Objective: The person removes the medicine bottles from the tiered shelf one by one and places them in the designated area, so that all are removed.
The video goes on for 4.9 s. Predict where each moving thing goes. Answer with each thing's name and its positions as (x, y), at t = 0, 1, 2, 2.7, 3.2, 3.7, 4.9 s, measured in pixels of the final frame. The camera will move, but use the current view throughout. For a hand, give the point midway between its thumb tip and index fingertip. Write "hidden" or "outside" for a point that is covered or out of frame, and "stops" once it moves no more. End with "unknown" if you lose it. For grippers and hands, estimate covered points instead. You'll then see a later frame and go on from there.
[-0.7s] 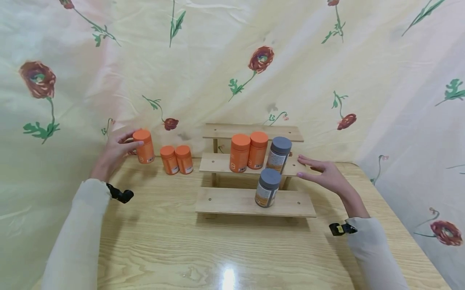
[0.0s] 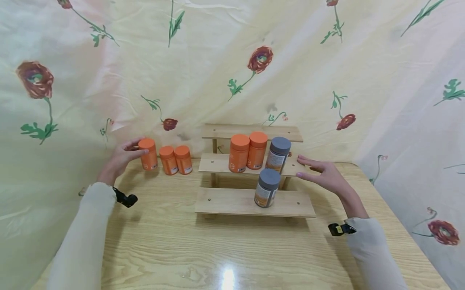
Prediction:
left hand: (154, 144) (155, 149) (156, 151) (149, 142) (158, 121) (197, 123) (241, 141)

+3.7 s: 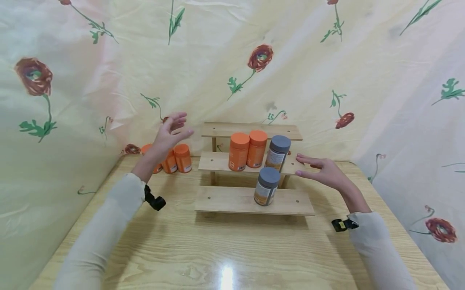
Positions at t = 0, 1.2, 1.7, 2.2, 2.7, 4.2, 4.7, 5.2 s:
orange medicine bottle: (239, 152) (239, 152) (239, 152) (239, 152) (237, 153) (217, 153) (204, 152) (192, 151)
left hand: (197, 122) (241, 140) (246, 142) (247, 142) (245, 143) (225, 141) (211, 142) (199, 140)

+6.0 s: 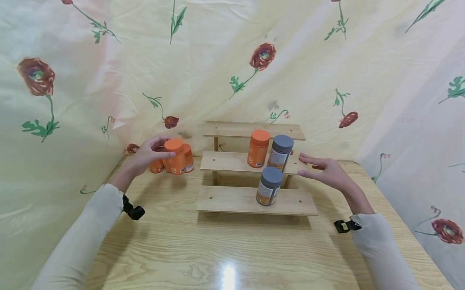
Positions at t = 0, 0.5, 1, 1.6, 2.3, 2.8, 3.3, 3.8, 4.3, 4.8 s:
orange medicine bottle: (174, 156) (173, 161) (174, 164) (180, 170) (180, 170) (179, 170) (179, 169) (178, 165) stops
left hand: (182, 147) (179, 152) (181, 156) (185, 162) (185, 162) (184, 162) (183, 162) (181, 158) (180, 145) (203, 137)

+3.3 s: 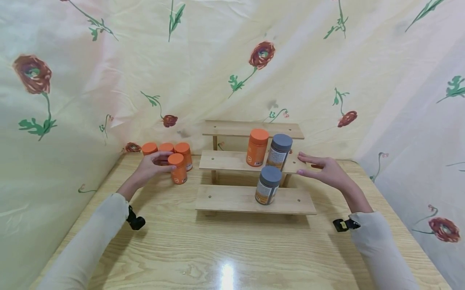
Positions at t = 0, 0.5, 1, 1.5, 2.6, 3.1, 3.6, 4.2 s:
left hand: (181, 161) (179, 157) (179, 144) (202, 136) (251, 144) (259, 144) stops

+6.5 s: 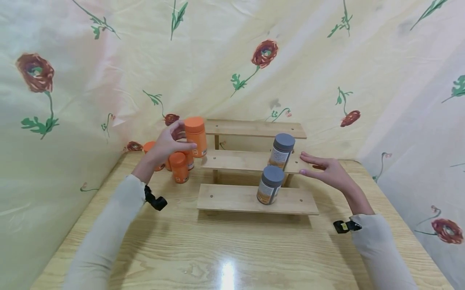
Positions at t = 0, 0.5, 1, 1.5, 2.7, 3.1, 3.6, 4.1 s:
orange medicine bottle: (196, 137) (181, 138) (168, 142) (160, 148) (161, 160) (161, 164) stops
left hand: (201, 136) (187, 136) (174, 140) (166, 145) (166, 158) (168, 161) (169, 163) (169, 164)

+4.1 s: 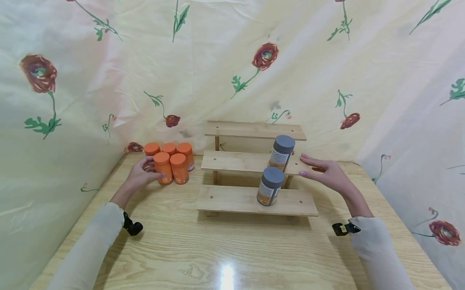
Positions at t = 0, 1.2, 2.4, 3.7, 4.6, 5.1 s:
left hand: (169, 165) (169, 167) (197, 140) (281, 146) (290, 151) (285, 150)

